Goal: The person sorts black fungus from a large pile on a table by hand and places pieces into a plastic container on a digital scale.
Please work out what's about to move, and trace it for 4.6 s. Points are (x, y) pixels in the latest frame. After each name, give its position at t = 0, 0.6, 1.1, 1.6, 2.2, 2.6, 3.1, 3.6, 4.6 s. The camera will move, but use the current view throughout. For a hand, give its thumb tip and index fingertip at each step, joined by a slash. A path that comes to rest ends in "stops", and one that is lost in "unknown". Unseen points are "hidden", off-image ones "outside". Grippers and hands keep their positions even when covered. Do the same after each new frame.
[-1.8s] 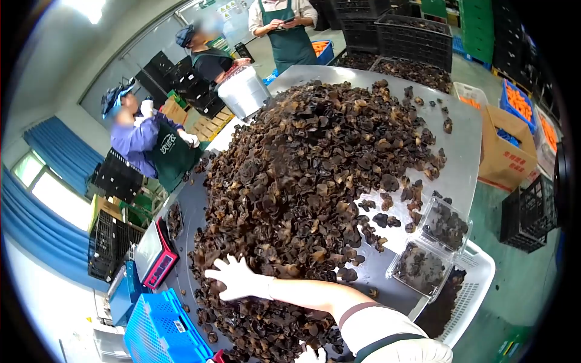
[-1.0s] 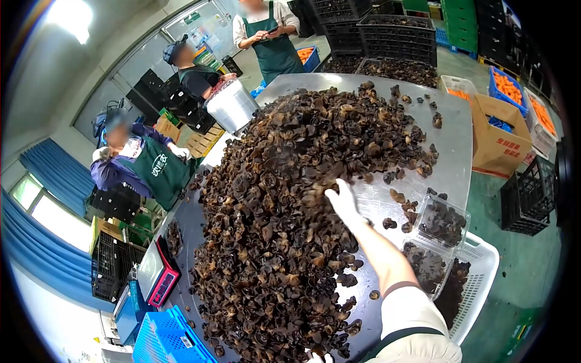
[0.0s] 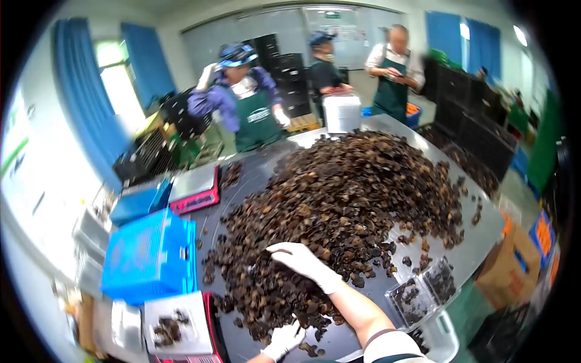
small clump of black fungus: hidden hidden hidden hidden (265, 327) (244, 338) (248, 356) (252, 359) (243, 354)
left hand: (304, 329)/(299, 320) (271, 348)/(276, 343) outside/(266, 359) outside/(266, 359) (266, 334)/(259, 321) (234, 335)/(242, 323) (240, 338)/(252, 347) (236, 347)/(250, 342) (243, 360)/(243, 342)
right hand: (274, 257)/(270, 250) (296, 361)/(289, 354) (254, 320)/(249, 314) (289, 313)/(287, 306) (371, 346)/(371, 338) (285, 344)/(279, 342) (264, 357)/(260, 352) (258, 357)/(256, 350) (251, 360)/(248, 348)

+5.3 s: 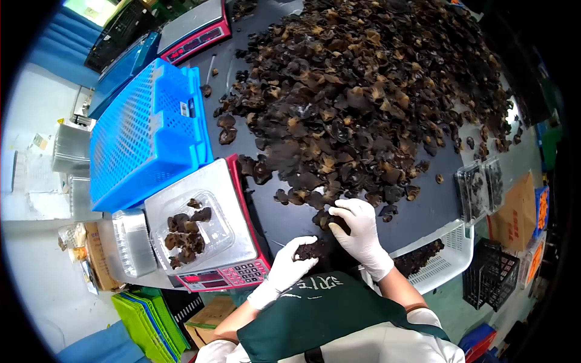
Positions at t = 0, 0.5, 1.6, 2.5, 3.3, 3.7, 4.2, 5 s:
small clump of black fungus: (311, 250) (187, 230) hidden hidden hidden hidden hidden hidden
brownish piece of black fungus: hidden hidden (315, 221) (317, 220) (298, 228) (317, 213) (353, 211) (334, 229)
left hand: (316, 260)/(314, 240) (202, 240)/(187, 220) (308, 214)/(307, 212) (311, 207)/(316, 204) (300, 205)/(306, 202) (328, 211)/(328, 202) (354, 217)/(353, 205) (316, 219)/(331, 215)
right hand: (333, 228)/(335, 210) (328, 215)/(323, 213) (381, 204)/(378, 198) (382, 204)/(374, 198) (369, 227)/(371, 210) (347, 239)/(346, 231) (419, 230)/(398, 235) (367, 212)/(365, 206)

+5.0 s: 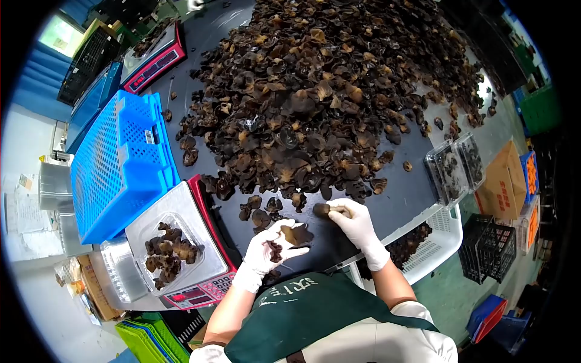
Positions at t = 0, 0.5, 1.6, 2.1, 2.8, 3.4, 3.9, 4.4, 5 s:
brownish piece of black fungus: (296, 235) (179, 252) hidden hidden hidden hidden hidden hidden hidden
handful of dark fungus pieces: hidden hidden (299, 225) (293, 235) (267, 226) (274, 234) (254, 270) (263, 267) (265, 267)
left hand: (277, 227)/(292, 221) (246, 249)/(252, 241) (288, 233)/(288, 214) (295, 239)/(296, 228) (270, 226)/(267, 216) (269, 226)/(276, 223) (250, 256)/(256, 254) (258, 253)/(267, 248) (260, 249)/(271, 251)
right hand: (329, 213)/(327, 207) (315, 231)/(314, 224) (348, 223)/(346, 220) (338, 222)/(337, 213) (316, 237)/(322, 235) (307, 234)/(309, 226) (255, 227)/(250, 218) (281, 224)/(280, 222) (298, 229)/(296, 218)

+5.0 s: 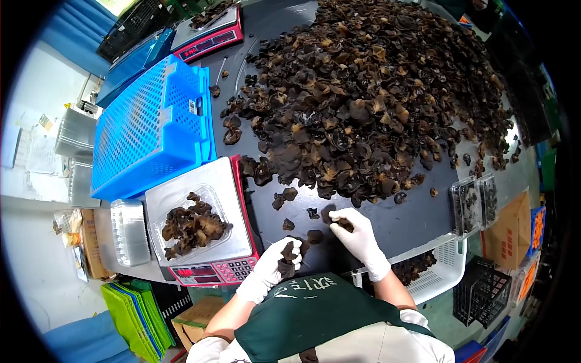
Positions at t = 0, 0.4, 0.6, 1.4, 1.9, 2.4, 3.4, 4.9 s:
handful of dark fungus pieces: (288, 259) (293, 268) (292, 265) (294, 260) (154, 239) (165, 229) (165, 229) hidden
left hand: (288, 240)/(299, 244) (298, 249)/(307, 254) (296, 245)/(305, 252) (295, 241)/(309, 232) (154, 234)/(148, 228) (131, 246)/(134, 232) (172, 249)/(168, 248) (181, 240)/(172, 225)
right hand: (331, 227)/(331, 217) (306, 248)/(306, 244) (321, 231)/(324, 229) (288, 275)/(298, 229) (335, 227)/(343, 229) (349, 214)/(357, 218) (364, 216)/(364, 210) (317, 207)/(314, 204)

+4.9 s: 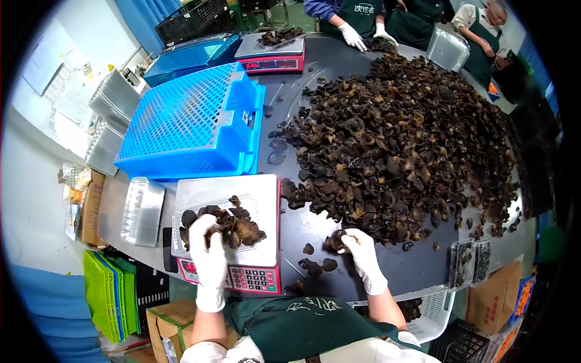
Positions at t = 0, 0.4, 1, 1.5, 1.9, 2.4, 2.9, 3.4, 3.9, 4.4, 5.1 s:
clear plastic container of black fungus: (222, 225) (222, 225) (222, 225) (222, 225) (228, 229) (236, 228) (239, 225) (239, 226) (232, 228) stops
left hand: (216, 236)/(212, 219) (242, 239)/(234, 216) (200, 236)/(192, 216) (189, 237)/(186, 219) (206, 226)/(195, 204) (247, 248)/(230, 211) (249, 245)/(231, 210) (253, 246)/(232, 210) (183, 239)/(167, 222) (183, 248)/(172, 232) (175, 247)/(163, 234)
right hand: (343, 238)/(340, 235) (326, 230)/(319, 230) (299, 217)/(297, 213) (266, 223)/(261, 215) (282, 248)/(281, 236) (265, 248)/(267, 245) (321, 201)/(321, 198) (270, 224)/(267, 215) (302, 197)/(298, 197) (264, 214)/(260, 209) (295, 187)/(293, 185)

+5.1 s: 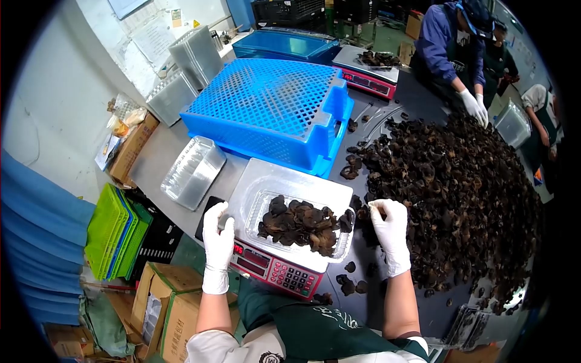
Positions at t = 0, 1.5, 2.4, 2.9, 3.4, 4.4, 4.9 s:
clear plastic container of black fungus: (301, 225) (302, 226) (290, 151) (260, 84) stops
empty clear plastic container: (193, 172) (193, 172) (193, 172) (193, 172) (194, 171) (280, 220) (280, 220)
left hand: (231, 222)/(224, 205) (252, 232)/(244, 218) (243, 166)/(242, 160) (228, 130)/(221, 120) (194, 177)/(192, 176) (246, 244)/(252, 228) (317, 308)/(333, 302)
right hand: (373, 207)/(372, 206) (359, 200)/(357, 184) (340, 159)/(342, 147) (352, 203)/(347, 195) (392, 270)/(389, 263) (402, 287)/(401, 292) (352, 221)/(361, 201)

